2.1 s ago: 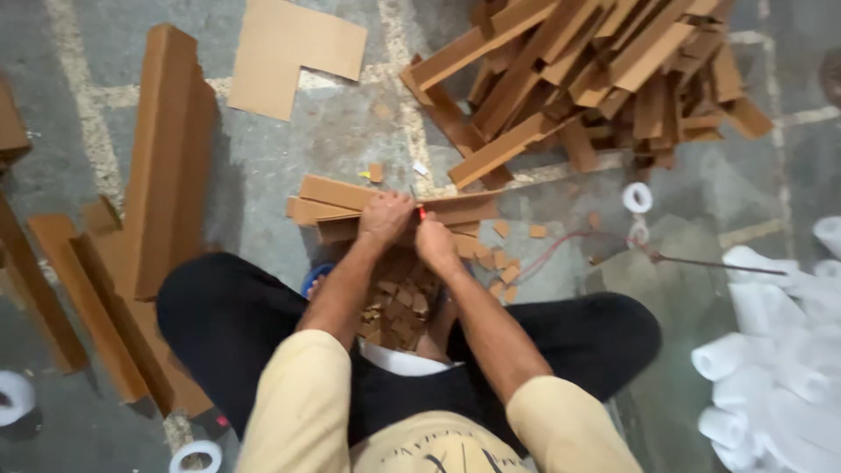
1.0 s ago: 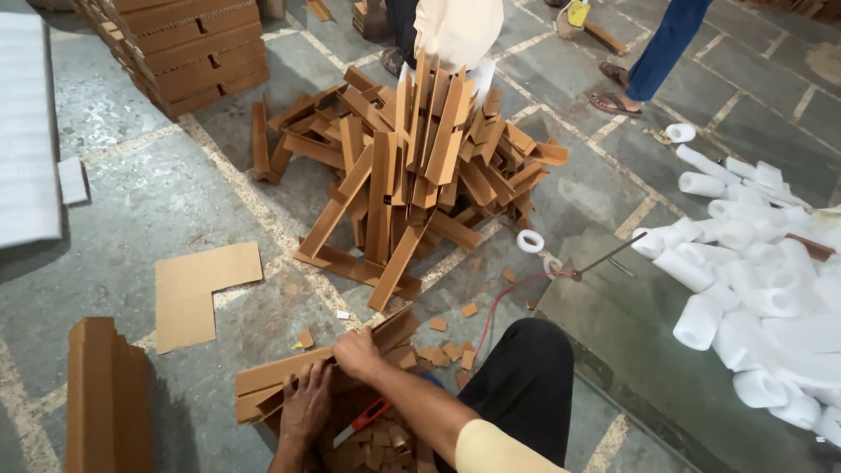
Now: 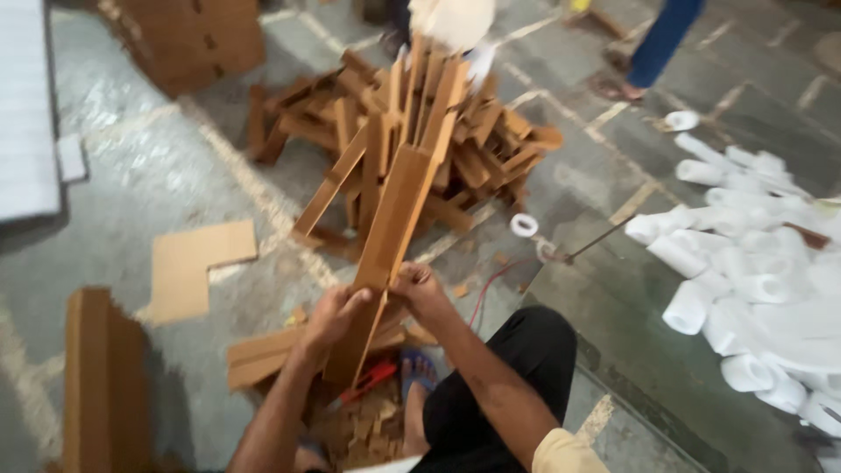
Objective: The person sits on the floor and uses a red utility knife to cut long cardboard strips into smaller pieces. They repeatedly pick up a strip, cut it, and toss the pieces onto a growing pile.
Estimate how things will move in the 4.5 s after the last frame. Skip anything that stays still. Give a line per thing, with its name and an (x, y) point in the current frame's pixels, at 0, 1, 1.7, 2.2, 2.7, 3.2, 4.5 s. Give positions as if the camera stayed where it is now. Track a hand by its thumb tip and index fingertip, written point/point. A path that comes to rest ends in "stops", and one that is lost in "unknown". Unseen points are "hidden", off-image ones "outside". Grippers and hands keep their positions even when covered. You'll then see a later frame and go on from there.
folded brown cardboard strip: (378, 263) (300, 257) (442, 87) hidden hidden hidden hidden
folded brown cardboard strip: hidden hidden hidden outside (113, 360) (319, 339) (333, 347)
notched brown cardboard strip: (388, 342) (388, 342) (388, 342) (326, 358) (336, 362) (342, 350) (328, 358)
left hand: (368, 293)/(377, 291) (294, 278)/(299, 275) (173, 318)/(138, 287) (120, 460)/outside (114, 395)/(109, 377) (305, 345)/(314, 329) (235, 376)/(233, 368)
right hand: (393, 279)/(393, 278) (371, 339)/(366, 322) (449, 173)/(462, 164) (367, 345)/(361, 329) (373, 335)/(361, 330) (368, 333)/(362, 327) (406, 310)/(407, 309)

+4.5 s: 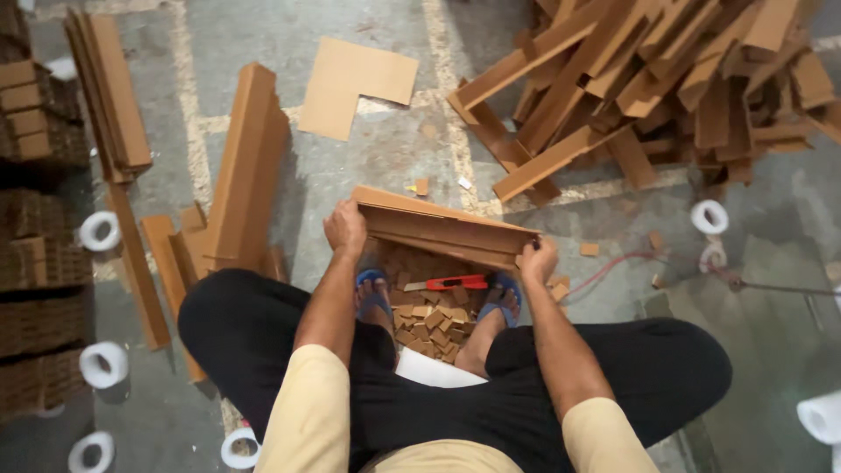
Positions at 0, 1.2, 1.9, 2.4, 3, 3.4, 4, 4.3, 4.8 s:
red utility knife: (449, 282) (442, 282) (471, 242) (445, 224) (440, 216) (442, 205) (448, 223) (448, 216) (452, 213)
folded brown cardboard strip: (444, 231) (444, 215) (445, 214) (445, 213) (444, 214) (446, 210) (443, 215) stops
notched brown cardboard strip: (442, 247) (438, 229) hidden hidden hidden hidden hidden hidden hidden
left hand: (353, 208)/(354, 199) (428, 203)/(426, 192) (425, 201)/(426, 200) (431, 203)/(432, 201) (430, 206)/(433, 199) (433, 202)/(434, 198) (438, 204)/(440, 200) stops
right hand: (530, 236)/(531, 235) (458, 290)/(454, 282) (474, 261)/(485, 239) (448, 243)/(459, 232) (446, 239)/(458, 237) (449, 225)/(461, 225) (454, 244)/(467, 242) (458, 240)/(472, 239) (460, 233)/(472, 233)

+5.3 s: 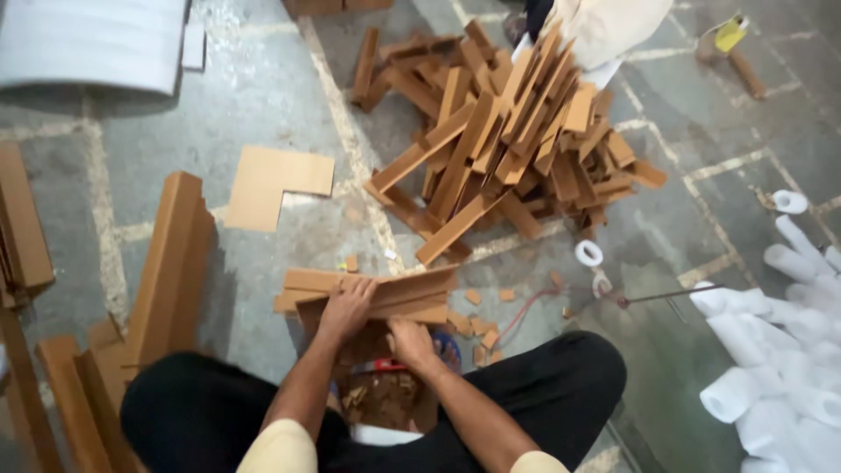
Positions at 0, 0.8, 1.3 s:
folded brown cardboard strip: (377, 292) (393, 239) (475, 248)
left hand: (364, 304)/(372, 281) (373, 311)/(375, 296) (445, 266)/(439, 260)
right hand: (389, 336)/(391, 324) (414, 244)/(406, 235) (454, 261)/(452, 257)

